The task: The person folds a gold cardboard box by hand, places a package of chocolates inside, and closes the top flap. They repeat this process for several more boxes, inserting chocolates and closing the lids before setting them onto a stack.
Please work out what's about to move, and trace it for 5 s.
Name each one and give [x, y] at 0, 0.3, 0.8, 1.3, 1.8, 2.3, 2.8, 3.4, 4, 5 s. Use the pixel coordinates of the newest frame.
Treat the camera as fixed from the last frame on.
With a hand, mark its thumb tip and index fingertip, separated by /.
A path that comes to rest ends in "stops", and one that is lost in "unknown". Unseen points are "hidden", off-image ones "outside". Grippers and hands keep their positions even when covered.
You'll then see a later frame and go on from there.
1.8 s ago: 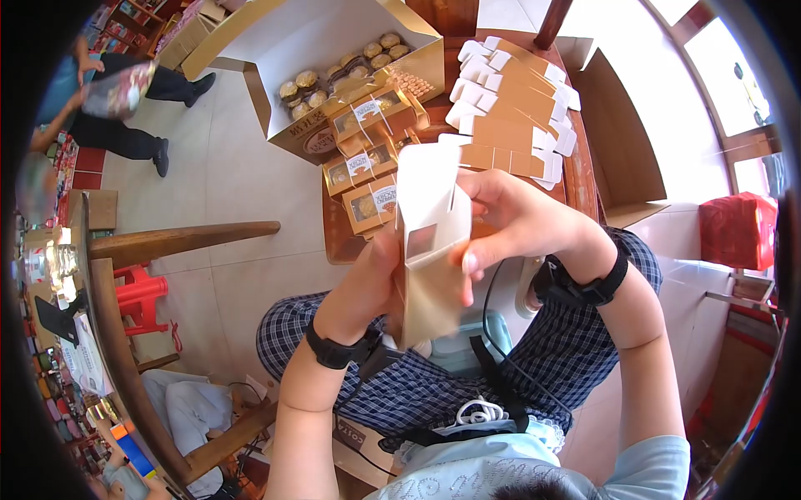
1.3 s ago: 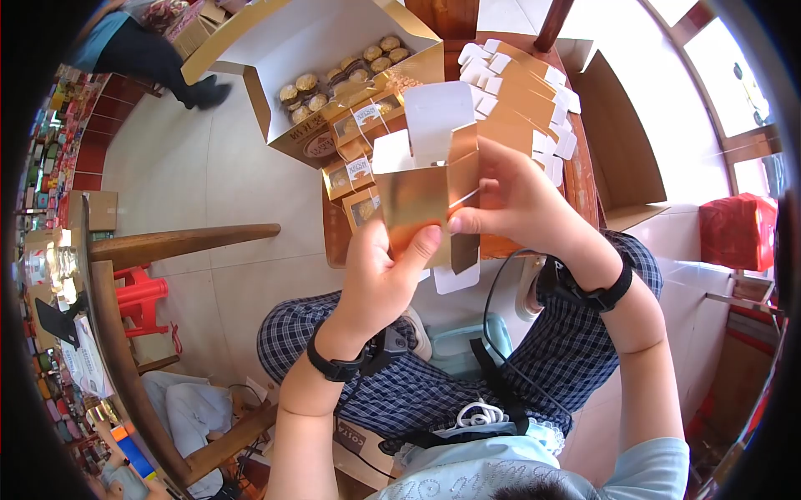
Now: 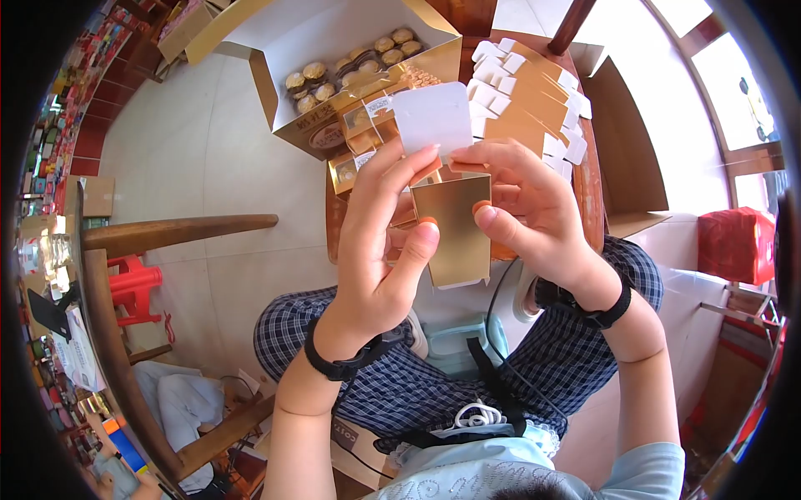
gold cardboard window box: [451, 219] [454, 229] [459, 229] [472, 236] [474, 241] [475, 249] [478, 253] [470, 243] [464, 237] [298, 196]
left hand: [433, 218]/[426, 147] [440, 226]/[427, 160] [444, 220]/[432, 170] [461, 234]/[457, 168] [463, 238]/[466, 178] [463, 247]/[462, 182] [464, 252]/[473, 183] [461, 238]/[452, 178] [457, 237]/[444, 183] [295, 234]/[342, 158]
right hand: [474, 212]/[456, 156] [476, 209]/[462, 160] [487, 202]/[477, 165] [480, 197]/[471, 171] [490, 191]/[477, 176] [513, 244]/[478, 183] [496, 200]/[481, 186] [503, 208]/[477, 172] [488, 211]/[475, 177] [426, 229]/[378, 155]

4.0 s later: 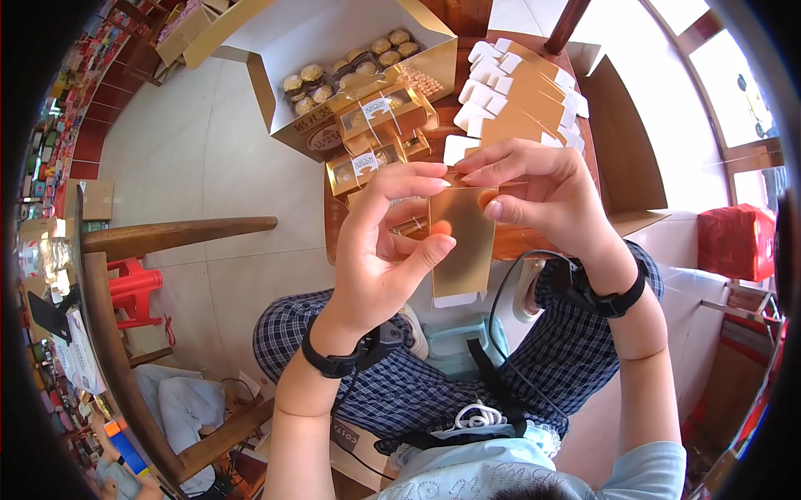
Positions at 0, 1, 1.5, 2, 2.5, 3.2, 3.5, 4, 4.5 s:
gold cardboard window box: [461, 237] [294, 198] [178, 212] [178, 203] [266, 207] [376, 203] [378, 214] [448, 228] [455, 159]
clear packet of gold chocolates: hidden hidden hidden [309, 78] [324, 48] [456, 161] [447, 190] [456, 179] [466, 168]
left hand: [454, 237]/[439, 183] [291, 235]/[338, 160] [151, 246]/[183, 166] [152, 239]/[187, 159] [204, 236]/[297, 149] [408, 227]/[393, 176] [406, 244]/[400, 181] [478, 261]/[455, 206] [397, 136]/[450, 97]
right hand: [484, 211]/[471, 177] [420, 229]/[370, 155] [300, 62]/[320, 68] [288, 66]/[296, 72] [334, 53]/[332, 19] [489, 169]/[459, 124] [471, 198]/[441, 159] [477, 221]/[477, 192] [496, 174]/[476, 108]

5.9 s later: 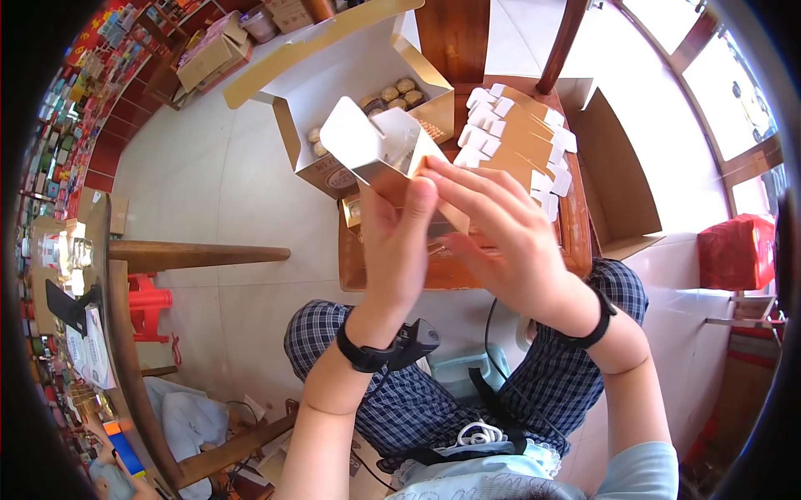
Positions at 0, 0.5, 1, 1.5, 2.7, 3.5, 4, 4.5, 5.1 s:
gold cardboard window box: [407, 175] [451, 207] [456, 217] [455, 224] [468, 230] [394, 190] stops
gold cardboard window box: [516, 172] [516, 172] [516, 172] [516, 172] [516, 172] [516, 172] [498, 190] [500, 191] [490, 173]
left hand: [424, 181]/[417, 153] [431, 180]/[395, 148] [447, 184]/[441, 157] [455, 194]/[430, 162] [469, 201]/[453, 174] [399, 220]/[390, 159] [391, 220]/[385, 170] [383, 208]/[382, 168] [414, 195]/[390, 149]
right hand: [450, 243]/[432, 182] [465, 193]/[468, 128] [469, 189]/[462, 152] [466, 198]/[470, 161] [487, 204]/[467, 180] [478, 189]/[474, 127] [512, 201]/[507, 159] [516, 206]/[513, 161] [512, 173]/[514, 178]

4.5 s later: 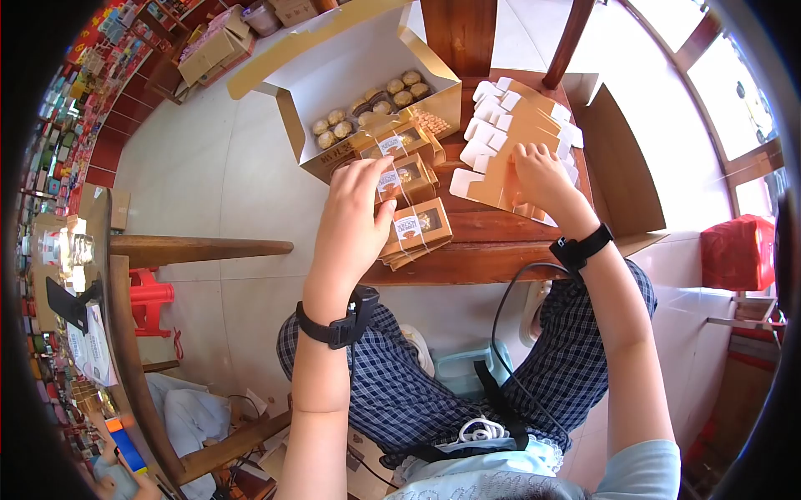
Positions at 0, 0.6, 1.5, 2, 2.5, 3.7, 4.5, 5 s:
gold cardboard window box: [506, 185] [498, 166] [459, 226] [468, 237] [476, 236] [461, 197] [437, 190] [458, 200]
left hand: [390, 201]/[389, 160] [423, 188]/[398, 141] [491, 243]/[502, 205] [501, 245]/[515, 219] [506, 249]/[509, 235] [463, 221]/[462, 213] [423, 187]/[431, 163] [450, 204]/[421, 133]
right hand: [522, 201]/[519, 155] [521, 167]/[522, 172] [495, 231]/[479, 162] [496, 235]/[458, 142] [495, 246]/[461, 143] [468, 191]/[470, 168] [463, 201]/[476, 152] [474, 193]/[468, 123]

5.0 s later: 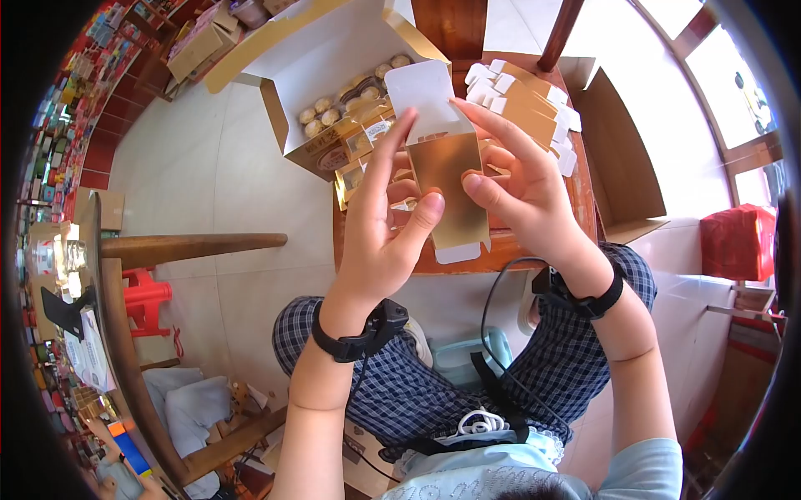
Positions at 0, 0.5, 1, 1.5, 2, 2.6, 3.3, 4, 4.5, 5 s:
gold cardboard window box: [448, 187] [455, 206] [458, 209] [474, 213] [474, 217] [468, 213] [400, 196] [224, 181] [232, 180] [244, 174]
clear packet of gold chocolates: hidden hidden hidden hidden hidden hidden hidden hidden [395, 81] [353, 66]
left hand: [439, 191]/[406, 116] [439, 202]/[425, 145] [446, 201]/[432, 147] [458, 215]/[450, 148] [463, 215]/[472, 156] [462, 210]/[440, 151] [392, 213]/[415, 170] [198, 187]/[238, 139] [206, 185]/[261, 147] [223, 177]/[269, 135]
right hand: [465, 180]/[457, 104] [468, 183]/[460, 137] [477, 180]/[477, 147] [476, 172]/[475, 152] [483, 172]/[478, 164] [486, 162]/[477, 128] [453, 257]/[425, 263] [384, 87]/[383, 87] [402, 92]/[406, 84] [349, 86]/[352, 59]

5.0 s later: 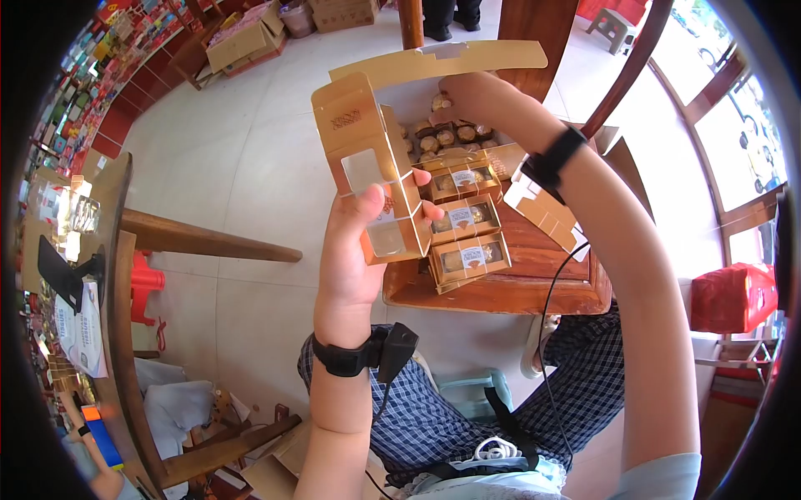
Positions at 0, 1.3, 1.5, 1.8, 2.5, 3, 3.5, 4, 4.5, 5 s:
gold cardboard window box: [376, 185] [535, 271] [533, 273] [535, 274] [535, 279] [546, 283] [558, 288] [570, 224] [555, 249] [553, 267]
clear packet of gold chocolates: [443, 106] [614, 233] [608, 235] [606, 253] [577, 264] hidden hidden hidden hidden hidden
left hand: [364, 181]/[400, 155] [544, 301]/[554, 242] [542, 302]/[551, 246] [548, 302]/[554, 246] [549, 311]/[549, 257] [559, 314]/[549, 256] [552, 260]/[553, 295] [549, 254]/[520, 189] [554, 253]/[530, 189] [557, 268]/[529, 216]
right hand: [438, 124]/[440, 99] [649, 242]/[597, 206] [628, 249]/[598, 206] [616, 273]/[596, 228] [587, 274]/[579, 247] [566, 275]/[566, 251] [587, 287]/[537, 243] [583, 233]/[571, 192] [561, 240]/[568, 196] [563, 246]/[559, 221]

